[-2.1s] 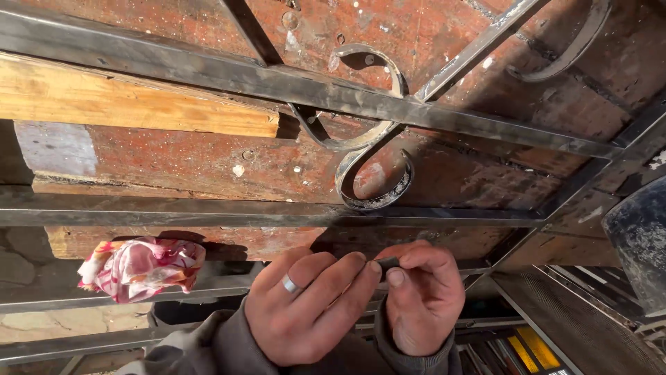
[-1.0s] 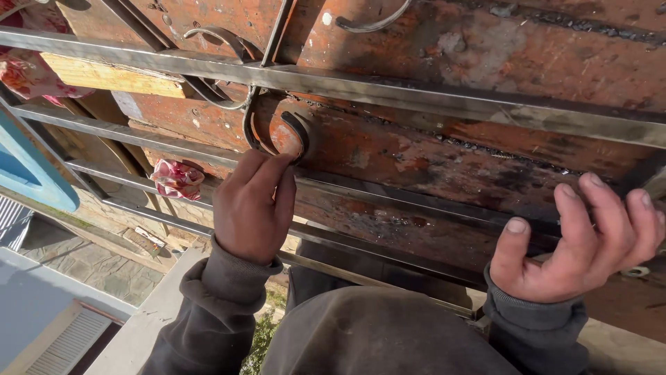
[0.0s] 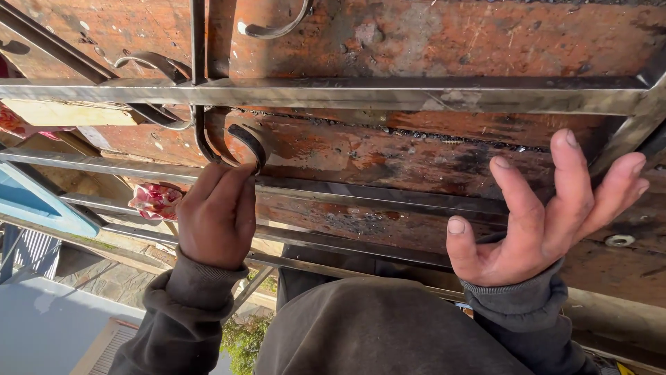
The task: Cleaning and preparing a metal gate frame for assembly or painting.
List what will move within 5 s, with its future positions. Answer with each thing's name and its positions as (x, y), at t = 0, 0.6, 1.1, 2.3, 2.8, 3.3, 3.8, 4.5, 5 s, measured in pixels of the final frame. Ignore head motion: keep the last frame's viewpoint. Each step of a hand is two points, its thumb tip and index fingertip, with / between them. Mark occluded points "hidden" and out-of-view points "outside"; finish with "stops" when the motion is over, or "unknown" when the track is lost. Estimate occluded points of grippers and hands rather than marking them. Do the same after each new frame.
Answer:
small dark piece of sandpaper: hidden hidden hidden (247, 204) (226, 207) (234, 163) (263, 157) (261, 152) (256, 165)
left hand: (250, 179)/(252, 162) (248, 182)/(253, 162) (248, 183)/(250, 166) (241, 210)/(238, 191) (227, 222)/(218, 207) (240, 185)/(232, 165) (263, 181)/(255, 158) (261, 178)/(260, 163) (255, 185)/(252, 174)
right hand: (459, 216)/(499, 164) (460, 216)/(498, 167) (459, 216)/(495, 166) (459, 212)/(505, 178) (255, 136)/(256, 118) (256, 144)/(253, 122) (280, 153)/(269, 123) (283, 154)/(272, 130) (286, 156)/(277, 138)

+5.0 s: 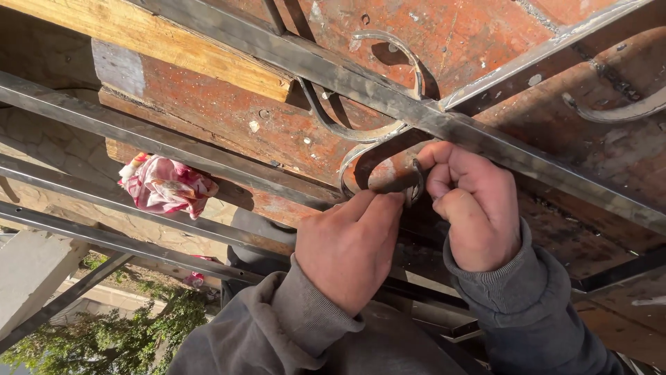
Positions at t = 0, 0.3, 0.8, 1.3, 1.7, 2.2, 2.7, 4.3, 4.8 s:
small dark piece of sandpaper: (405, 194) (388, 203) (396, 192) (405, 178) (400, 182) (395, 181) hidden hidden hidden
left hand: (390, 215)/(392, 202) (386, 213)/(385, 204) (390, 237)/(391, 181) (389, 251)/(382, 177) (393, 252)/(385, 173) (386, 234)/(379, 163) (314, 217)/(326, 171) unknown
right hand: (447, 197)/(421, 167) (444, 193)/(417, 163) (443, 190)/(415, 160) (444, 193)/(417, 159) (448, 195)/(421, 158) (442, 194)/(415, 157) (447, 194)/(424, 143) (402, 127)/(368, 103) (350, 150)/(330, 127)

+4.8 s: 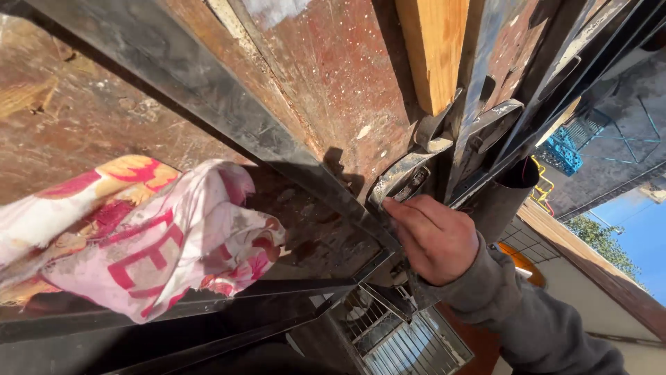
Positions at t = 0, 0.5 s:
right hand: (404, 227)/(389, 203) (400, 245)/(387, 221)

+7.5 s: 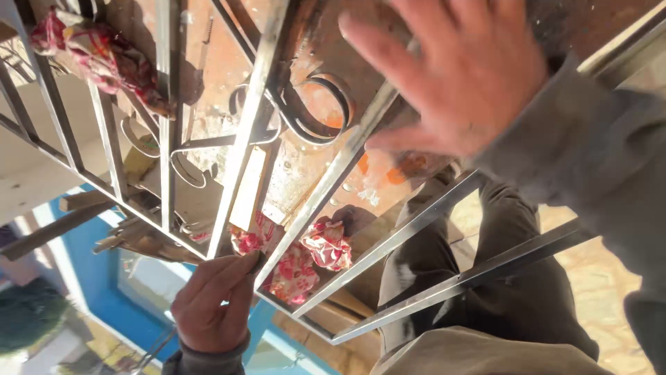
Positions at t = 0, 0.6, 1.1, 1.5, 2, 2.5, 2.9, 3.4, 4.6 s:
pink and white floral rag: (328, 243) (210, 198) (213, 183) (267, 223) (148, 265) outside outside outside (364, 153)
small dark piece of sandpaper: (258, 261) (342, 325) (348, 328) (346, 348) (384, 363) outside outside outside (171, 207)
left hand: (246, 274)/(246, 257) (350, 335)/(339, 328) (354, 342)/(348, 334) (348, 353)/(342, 346) (386, 374)/(376, 363) outside outside outside (176, 219)/(159, 208)

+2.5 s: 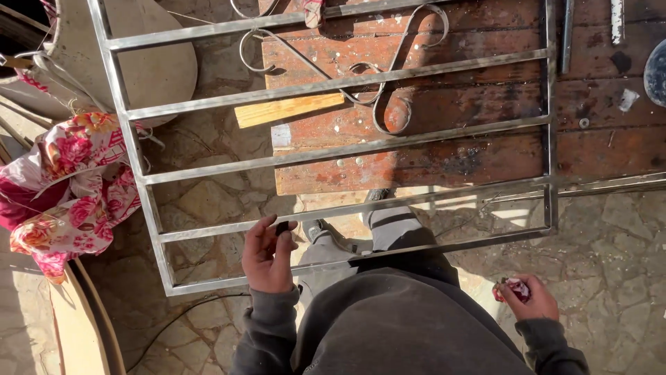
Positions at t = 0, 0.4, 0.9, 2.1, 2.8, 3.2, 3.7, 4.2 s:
pink and white floral rag: (512, 291) (494, 271) (472, 247) (437, 130) (429, 187) (424, 211) (419, 225) (421, 239)
small dark piece of sandpaper: (282, 227) (213, 248) (185, 241) (348, 43) hidden hidden (337, 70) hidden
left hand: (281, 237)/(271, 223) (217, 254)/(214, 244) (188, 243)/(182, 237) (343, 49)/(347, 35) (343, 71)/(347, 66) (341, 72)/(344, 65) (338, 77)/(342, 69) (336, 86)/(341, 76)
right hand: (501, 288)/(512, 279) (474, 293)/(473, 282) (485, 237)/(486, 232) (434, 130)/(433, 121) (449, 188)/(439, 177) (434, 221)/(419, 206) (431, 236)/(416, 222) (440, 254)/(422, 239)

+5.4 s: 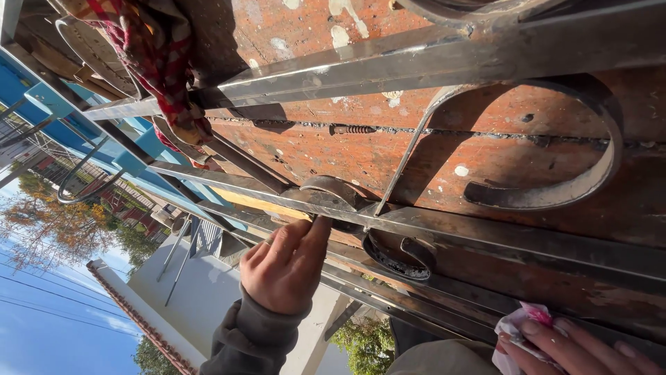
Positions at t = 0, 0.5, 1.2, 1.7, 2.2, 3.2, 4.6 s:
pink and white floral rag: hidden hidden (540, 351) (548, 305) (554, 336) hidden (597, 361)
small dark piece of sandpaper: (314, 218) (324, 224) (337, 232) (329, 216) (333, 254) hidden hidden
left hand: (318, 243)/(329, 220) (322, 241)/(332, 215) (322, 249)/(344, 226) (307, 247)/(326, 221) (329, 271)/(345, 263) unknown

